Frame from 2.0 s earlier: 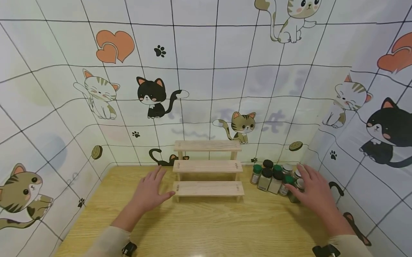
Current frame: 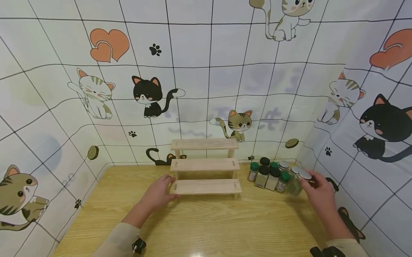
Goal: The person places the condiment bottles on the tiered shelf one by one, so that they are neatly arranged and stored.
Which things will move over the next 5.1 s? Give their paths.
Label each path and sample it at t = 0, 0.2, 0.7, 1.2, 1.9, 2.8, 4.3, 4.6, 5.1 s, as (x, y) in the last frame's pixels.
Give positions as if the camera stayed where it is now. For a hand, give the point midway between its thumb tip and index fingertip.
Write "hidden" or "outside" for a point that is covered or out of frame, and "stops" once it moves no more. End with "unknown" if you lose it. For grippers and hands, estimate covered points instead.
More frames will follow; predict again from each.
silver-capped glass jar of green herbs: (297, 183) (295, 180) (273, 167) (246, 154) (215, 142) (187, 134) (182, 135) stops
right hand: (306, 175) (303, 170) (279, 157) (251, 144) (217, 131) (185, 124) (197, 132) (216, 144) (253, 155)

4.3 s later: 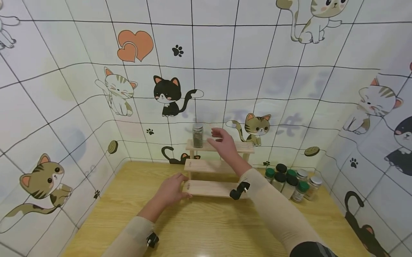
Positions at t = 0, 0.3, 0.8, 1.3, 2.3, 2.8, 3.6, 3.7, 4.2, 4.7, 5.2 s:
small green-capped spice bottle: (300, 191) (300, 191) (300, 191) (300, 191) (300, 195) (304, 192) (287, 172) (282, 169) (259, 152) (241, 142) (228, 136)
right hand: (213, 134) (231, 147) (270, 161) (305, 174) (299, 187) (305, 186) (288, 164) (283, 161) (261, 143) (243, 134) (230, 128)

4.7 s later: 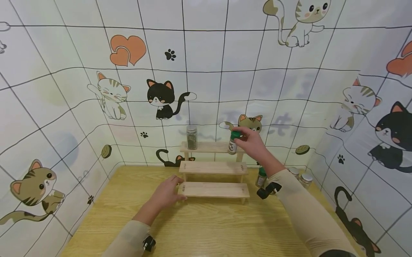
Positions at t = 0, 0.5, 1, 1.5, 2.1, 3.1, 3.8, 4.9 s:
small green-capped spice bottle: (234, 142) (222, 137) (216, 136) stops
right hand: (236, 135) (223, 129) (217, 129) (214, 131) (219, 132) (269, 157) (285, 171) (285, 181)

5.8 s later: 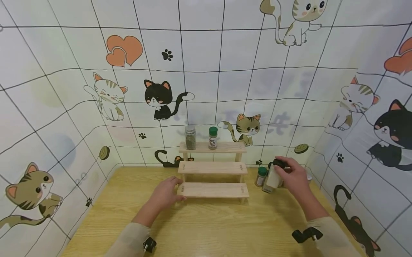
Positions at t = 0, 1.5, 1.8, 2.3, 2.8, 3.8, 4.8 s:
black-capped jar of white powder: (275, 175) (235, 139) stops
right hand: (278, 161) (236, 129) (236, 129) (236, 129) (242, 130) (274, 168) (274, 176)

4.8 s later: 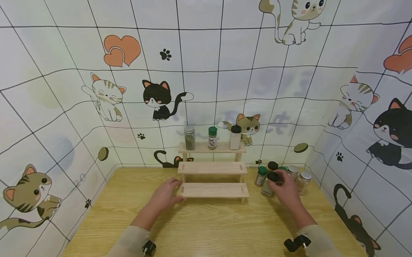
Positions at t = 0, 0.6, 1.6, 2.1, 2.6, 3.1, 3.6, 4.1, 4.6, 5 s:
black-capped jar of gray seasoning: (269, 184) (262, 175) (240, 161) (223, 156) (206, 156) (194, 158) (189, 159) stops
right hand: (274, 176) (266, 167) (242, 153) (225, 148) (208, 148) (195, 150) (189, 152) (189, 151) (201, 154) (223, 161)

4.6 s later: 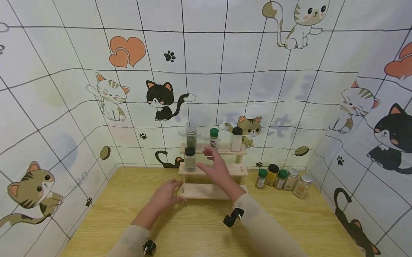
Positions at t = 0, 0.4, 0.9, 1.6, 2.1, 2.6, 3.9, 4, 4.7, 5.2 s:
small green-capped spice bottle: (261, 178) (261, 178) (261, 178) (261, 178) (261, 178) (261, 180) (253, 167) (249, 166) (226, 162) (215, 161)
right hand: (202, 155) (224, 162) (255, 163) (269, 168) (264, 170) (262, 172) (255, 159) (251, 158) (226, 154) (215, 155)

